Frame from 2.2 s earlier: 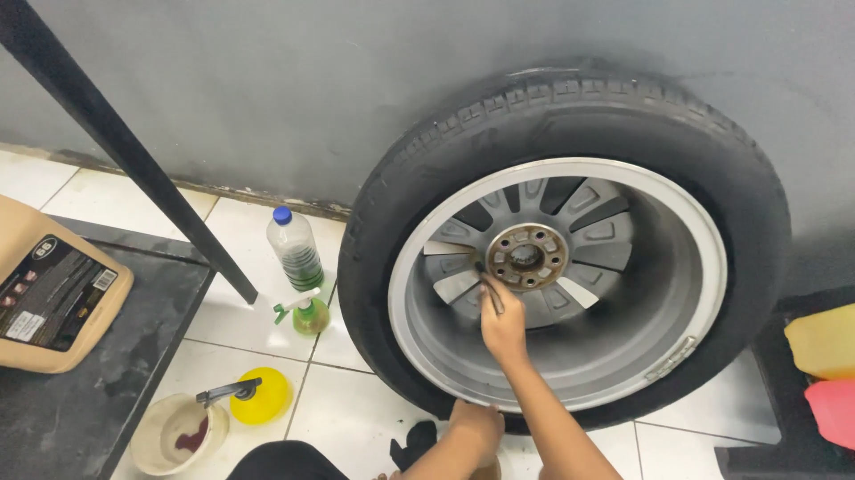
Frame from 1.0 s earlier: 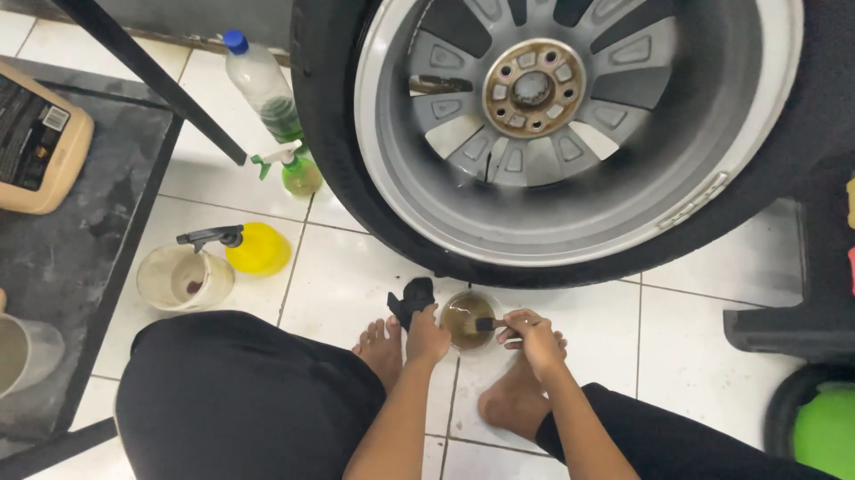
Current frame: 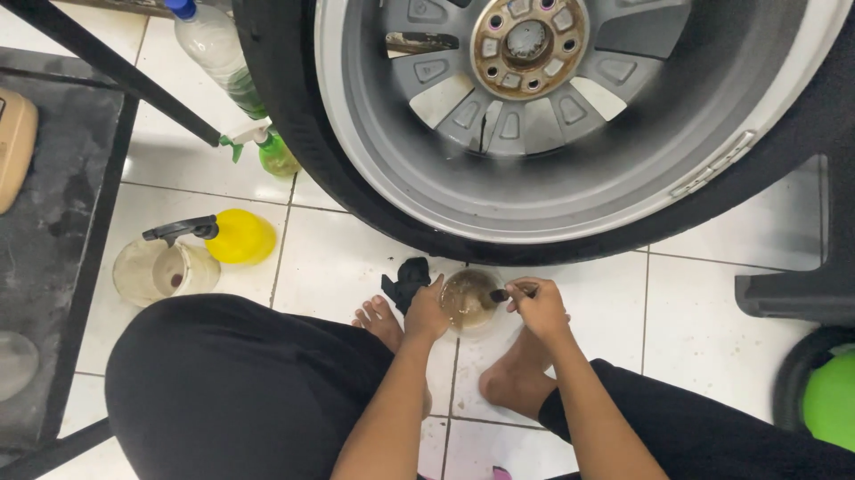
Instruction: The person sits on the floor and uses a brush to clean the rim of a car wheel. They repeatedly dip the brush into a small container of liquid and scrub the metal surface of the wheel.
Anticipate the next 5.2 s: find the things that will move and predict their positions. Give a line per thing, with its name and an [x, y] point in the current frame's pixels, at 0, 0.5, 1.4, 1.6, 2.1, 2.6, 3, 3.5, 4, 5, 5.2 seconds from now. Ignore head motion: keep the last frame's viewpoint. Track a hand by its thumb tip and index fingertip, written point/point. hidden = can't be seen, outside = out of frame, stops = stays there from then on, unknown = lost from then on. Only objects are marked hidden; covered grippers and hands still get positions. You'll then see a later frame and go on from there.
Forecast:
small paintbrush with black ferrule: [505, 295] [474, 297] [485, 291] [481, 290] [476, 299] [469, 294] [477, 289] [476, 294] [531, 246] [468, 165] [471, 157]
left hand: [443, 304]/[442, 276] [452, 303]/[448, 270] [448, 300]/[449, 288] [450, 304]/[451, 286] [441, 304]/[446, 282] [439, 306]/[438, 282] [439, 304]/[441, 284] [443, 304]/[432, 278] [479, 297]/[469, 295] [285, 121]/[298, 124] [308, 87]/[193, 33]
right hand: [508, 285]/[503, 285] [487, 311]/[470, 298] [501, 284]/[512, 287] [499, 284]/[485, 283] [470, 297]/[469, 293] [470, 302]/[465, 299] [495, 287]/[483, 284] [477, 283]/[470, 295] [558, 236]/[532, 251] [462, 164]/[463, 170] [480, 150]/[467, 159]

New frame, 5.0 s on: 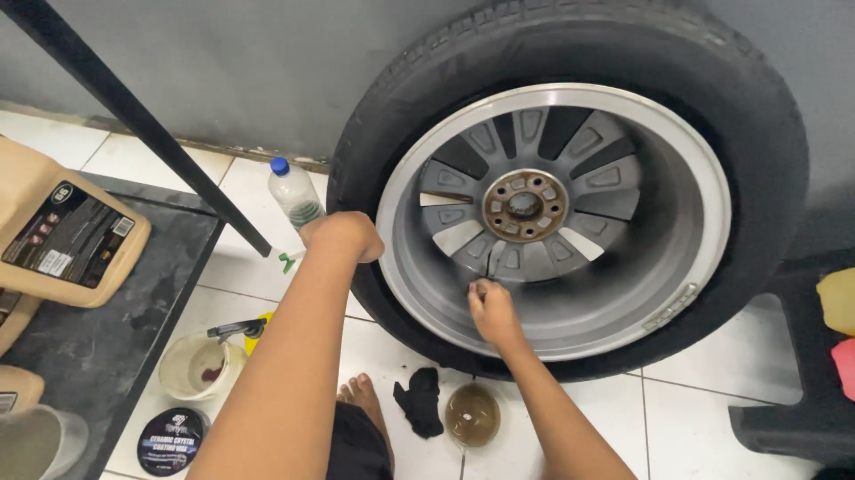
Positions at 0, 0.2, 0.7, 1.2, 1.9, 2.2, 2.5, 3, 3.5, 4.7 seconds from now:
small paintbrush with black ferrule: [478, 288] [480, 281] [476, 285] [505, 277] [487, 271] [447, 233] [447, 231] [441, 247] [475, 276] [432, 220]
left hand: [353, 255]/[357, 255] [373, 234]/[300, 196] [383, 241]/[327, 194] [373, 244]/[329, 202] [373, 242]/[329, 202] [372, 243]/[329, 198] [371, 242]/[333, 203] [365, 239]/[332, 204] stops
right hand: [474, 287]/[474, 292] [488, 276]/[477, 283] [470, 284]/[468, 285] [506, 277]/[502, 286] [484, 277]/[484, 282] [448, 232]/[435, 238] [458, 227]/[445, 228] [437, 245]/[431, 262] [482, 262]/[475, 268] [445, 212]/[432, 214]

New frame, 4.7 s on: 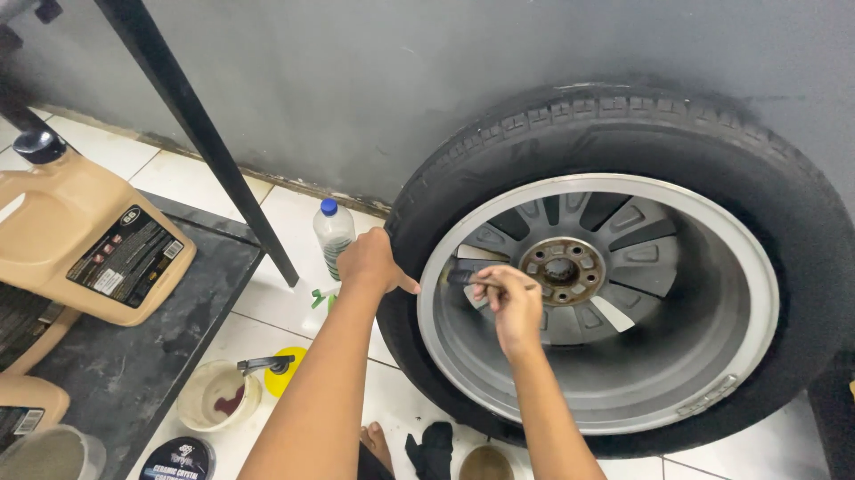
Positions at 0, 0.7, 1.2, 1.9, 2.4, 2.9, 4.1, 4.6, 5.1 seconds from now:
small paintbrush with black ferrule: [478, 279] [489, 342] [482, 287] [466, 303] [473, 334] [475, 285] [496, 276] [491, 361] [477, 302]
right hand: [492, 273]/[478, 273] [485, 334]/[479, 345] [512, 293]/[497, 287] [475, 293]/[461, 296] [495, 326]/[480, 328] [495, 281]/[477, 278] [525, 282]/[509, 274] [499, 340]/[489, 352] [504, 300]/[487, 296]

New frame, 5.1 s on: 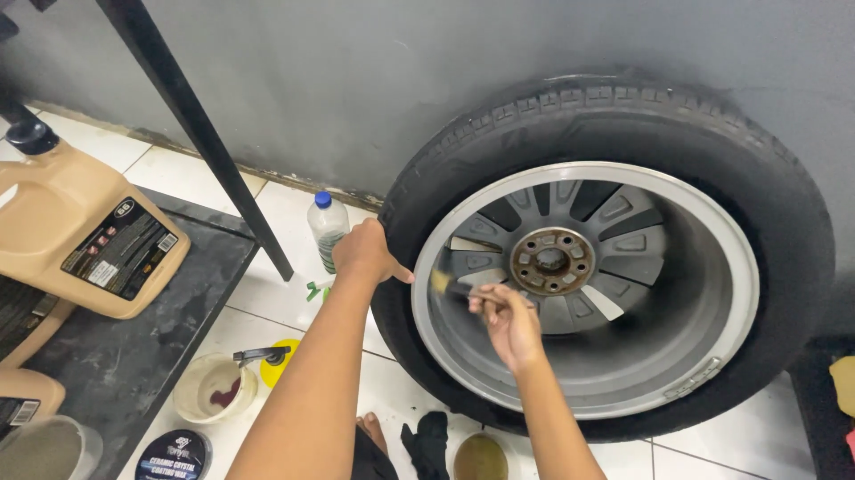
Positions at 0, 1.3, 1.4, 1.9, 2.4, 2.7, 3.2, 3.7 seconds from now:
small paintbrush with black ferrule: [472, 291] [513, 362] [492, 354] [541, 351] [515, 360] [551, 335] [518, 340] [506, 340]
left hand: [410, 282]/[378, 245] [476, 400]/[465, 403] [497, 418]/[484, 419] [493, 408]/[476, 415] stops
right hand: [498, 288]/[481, 285] [509, 346]/[505, 360] [504, 341]/[490, 348] [541, 353]/[550, 365] [531, 347]/[518, 355] [545, 336]/[549, 354] [531, 336]/[517, 338] [502, 340]/[493, 341]

